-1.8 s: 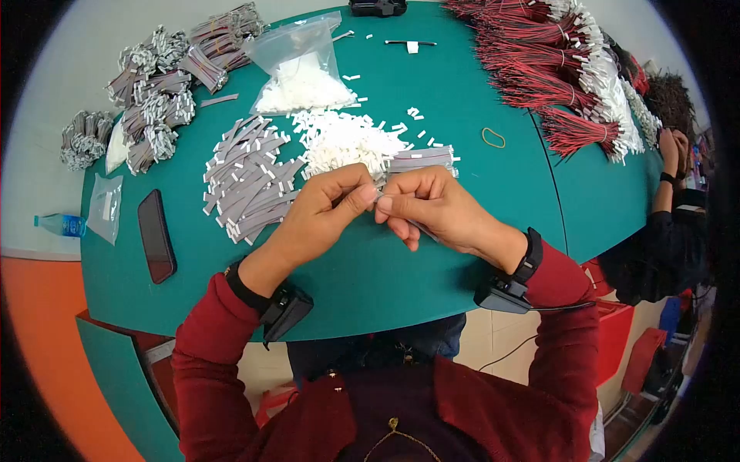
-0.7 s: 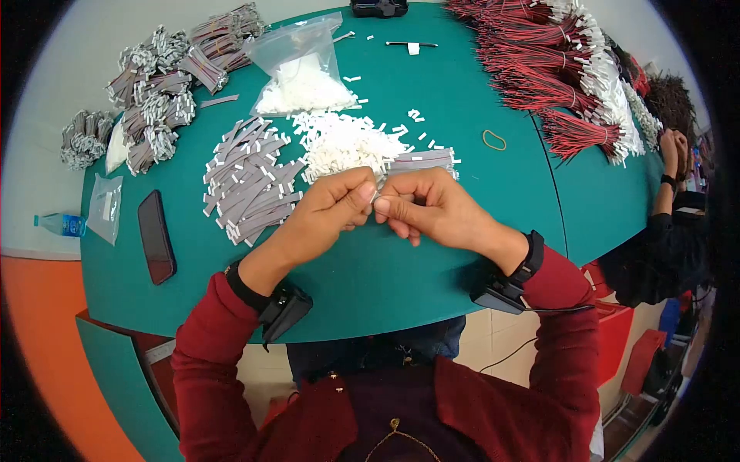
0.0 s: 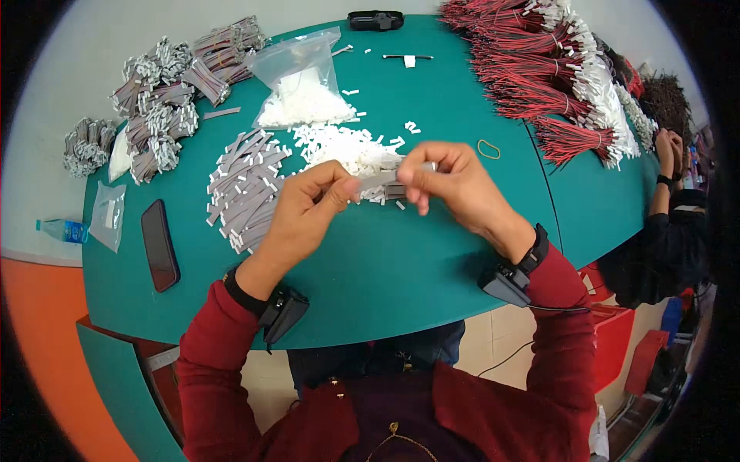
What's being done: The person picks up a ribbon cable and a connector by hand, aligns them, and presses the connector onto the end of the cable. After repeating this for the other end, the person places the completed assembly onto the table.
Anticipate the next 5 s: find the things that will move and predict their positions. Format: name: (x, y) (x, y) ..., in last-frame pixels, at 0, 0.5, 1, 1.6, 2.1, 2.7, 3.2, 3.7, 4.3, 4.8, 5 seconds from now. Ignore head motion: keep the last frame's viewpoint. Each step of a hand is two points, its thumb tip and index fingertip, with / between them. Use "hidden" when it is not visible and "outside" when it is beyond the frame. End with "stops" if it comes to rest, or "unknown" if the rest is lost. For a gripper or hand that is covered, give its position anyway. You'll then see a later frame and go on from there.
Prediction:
grey ribbon cable: (382, 179) (402, 198) (389, 213) (388, 211) (387, 210) (388, 210) (386, 209) (387, 215) (391, 228) (385, 223) (385, 223)
white plastic connector: (385, 213) (401, 235) (401, 238) (404, 237) (403, 235) (402, 234) (399, 236) (400, 238) (400, 241) (399, 247) (399, 247)
left hand: (354, 182)/(351, 204) (378, 204)/(376, 198) (367, 195)/(371, 191) (366, 192)/(369, 191) (368, 196)/(370, 195) (368, 196)/(368, 194) (369, 194)/(367, 195) (370, 196)/(369, 193) (370, 201)/(372, 195) (366, 195)/(375, 190) (366, 194)/(373, 188)
right hand: (404, 172)/(402, 181) (402, 174)/(394, 191) (381, 204)/(380, 216) (383, 202)/(376, 212) (384, 198)/(377, 209) (384, 199)/(375, 208) (383, 195)/(373, 203) (383, 199)/(374, 208) (380, 207)/(374, 215) stops

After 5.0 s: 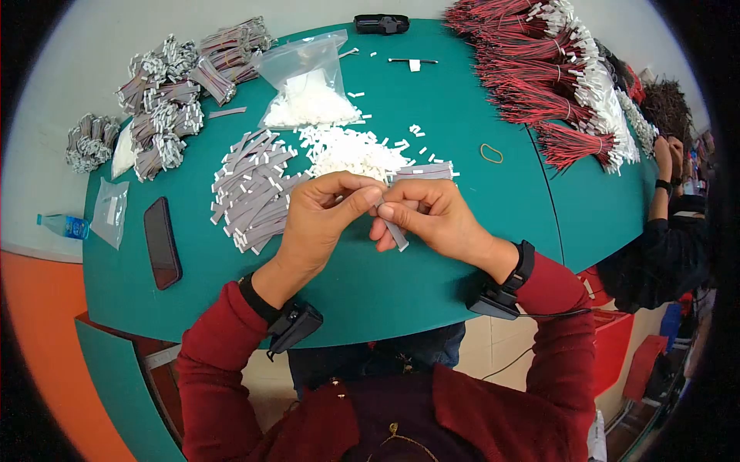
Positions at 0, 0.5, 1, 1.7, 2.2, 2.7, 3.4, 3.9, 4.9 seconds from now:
grey ribbon cable: (391, 224) (402, 221) (408, 230) (385, 201) (392, 183) (393, 184) (388, 190) (388, 197) (383, 210)
white plastic connector: hidden hidden hidden hidden hidden hidden (366, 186) (368, 191) (376, 203)
left hand: (372, 195)/(379, 189) (366, 177)/(386, 188) (379, 191)/(388, 191) (372, 189)/(382, 192) (343, 184)/(343, 175) (370, 201)/(364, 191) (361, 189)/(366, 180) (363, 191)/(375, 187) (371, 199)/(384, 196)
right hand: (386, 209)/(377, 217) (388, 200)/(385, 219) (385, 202)/(380, 218) (387, 199)/(384, 219) (398, 184)/(393, 199) (401, 183)/(396, 201) (397, 192)/(391, 208) (394, 201)/(393, 216) (389, 212)/(388, 227)

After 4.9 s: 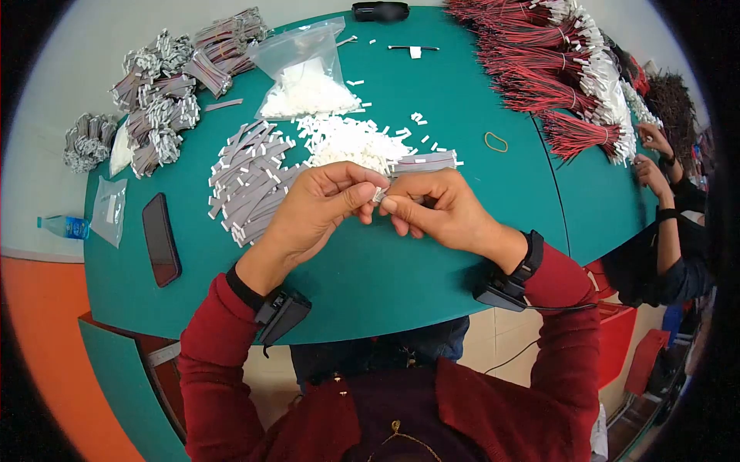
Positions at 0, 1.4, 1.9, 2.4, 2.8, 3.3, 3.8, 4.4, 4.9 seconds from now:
grey ribbon cable: (384, 201) (386, 200) (389, 199) (389, 191) (387, 203) (388, 197) (395, 205) (228, 173) hidden
left hand: (371, 190)/(385, 186) (373, 191)/(381, 189) (379, 194)/(383, 188) (361, 169)/(370, 186) (381, 195)/(368, 217) (378, 184)/(372, 212) (382, 187)/(370, 213) (217, 168)/(216, 196) (310, 181)/(305, 179)
right hand: (390, 203)/(389, 219) (389, 203)/(392, 221) (391, 202)/(397, 223) (390, 194)/(396, 216) (387, 207)/(394, 225) (390, 198)/(395, 217) (381, 215)/(388, 235) (429, 176)/(427, 167) (434, 163)/(436, 156)

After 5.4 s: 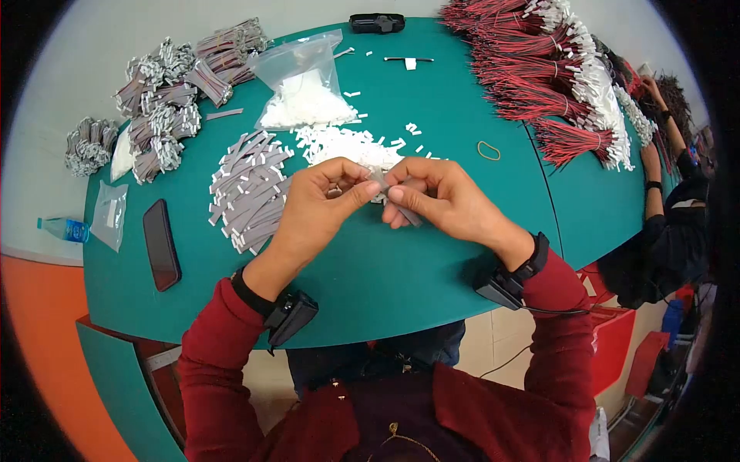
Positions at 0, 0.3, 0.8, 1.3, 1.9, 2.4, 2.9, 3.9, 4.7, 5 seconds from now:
grey ribbon cable: (399, 201) (396, 208) (395, 211) (398, 211) (389, 201) (382, 193) (382, 192) (381, 206) stops
left hand: (376, 186)/(373, 182) (379, 188)/(379, 186) (376, 186)/(379, 186) (377, 183)/(379, 187) (351, 202)/(344, 193) (363, 189)/(367, 182) (363, 188)/(372, 178) (365, 195)/(379, 192) stops

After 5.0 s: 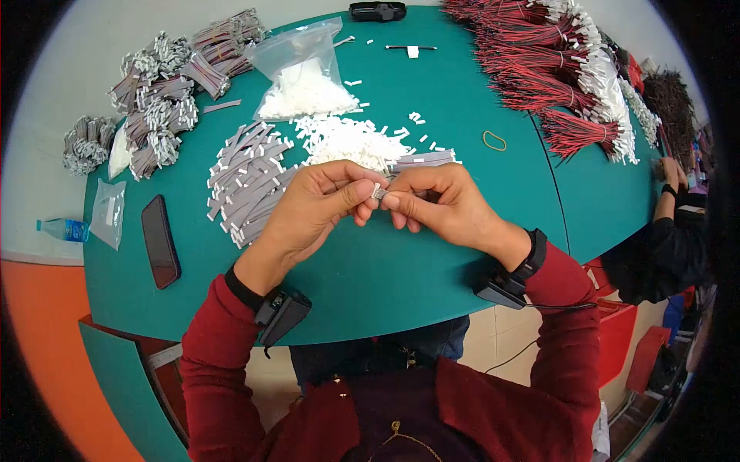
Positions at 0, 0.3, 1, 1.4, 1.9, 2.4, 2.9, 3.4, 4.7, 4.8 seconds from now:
grey ribbon cable: (385, 196) (384, 198) (386, 197) (388, 198) (391, 199) (389, 197) (386, 197) (386, 203) (406, 189) (399, 198)
white plastic connector: (376, 191) (376, 192) (378, 192) (381, 194) (385, 198) (384, 196) (380, 195) (383, 200) (418, 225) (415, 230)
left hand: (370, 187)/(382, 185) (371, 187)/(383, 185) (374, 189)/(384, 186) (376, 190)/(386, 188) (381, 195)/(388, 191) (379, 193)/(384, 188) (374, 186)/(365, 202) (382, 196)/(370, 218) (383, 189)/(380, 186) (379, 180)/(378, 178)
right hand: (390, 201)/(388, 212) (389, 202)/(389, 213) (389, 200)/(393, 215) (390, 200)/(395, 216) (394, 202)/(410, 222) (391, 200)/(406, 221) (390, 201)/(394, 217) (390, 210)/(398, 227) (401, 173)/(400, 188) (393, 185)/(393, 199)

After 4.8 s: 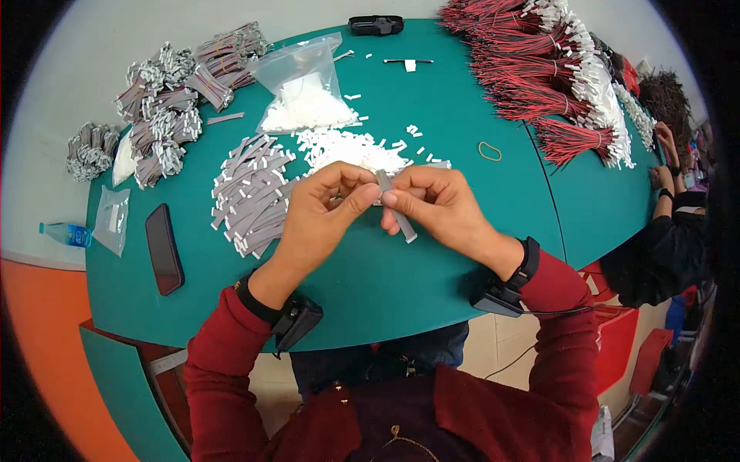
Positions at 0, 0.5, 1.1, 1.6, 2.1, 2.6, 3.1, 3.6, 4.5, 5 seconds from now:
grey ribbon cable: (397, 208) (393, 210) (391, 219) (393, 225) (411, 228) (388, 183) (387, 184) (383, 190) (379, 200) (380, 204)
left hand: (377, 191)/(377, 189) (374, 195)/(375, 193) (375, 195)/(375, 196) (372, 192)/(376, 189) (372, 191)/(378, 193) (361, 197)/(359, 194) (361, 206)/(359, 195) (364, 192)/(371, 182) (359, 193)/(370, 187) (364, 196)/(376, 192)

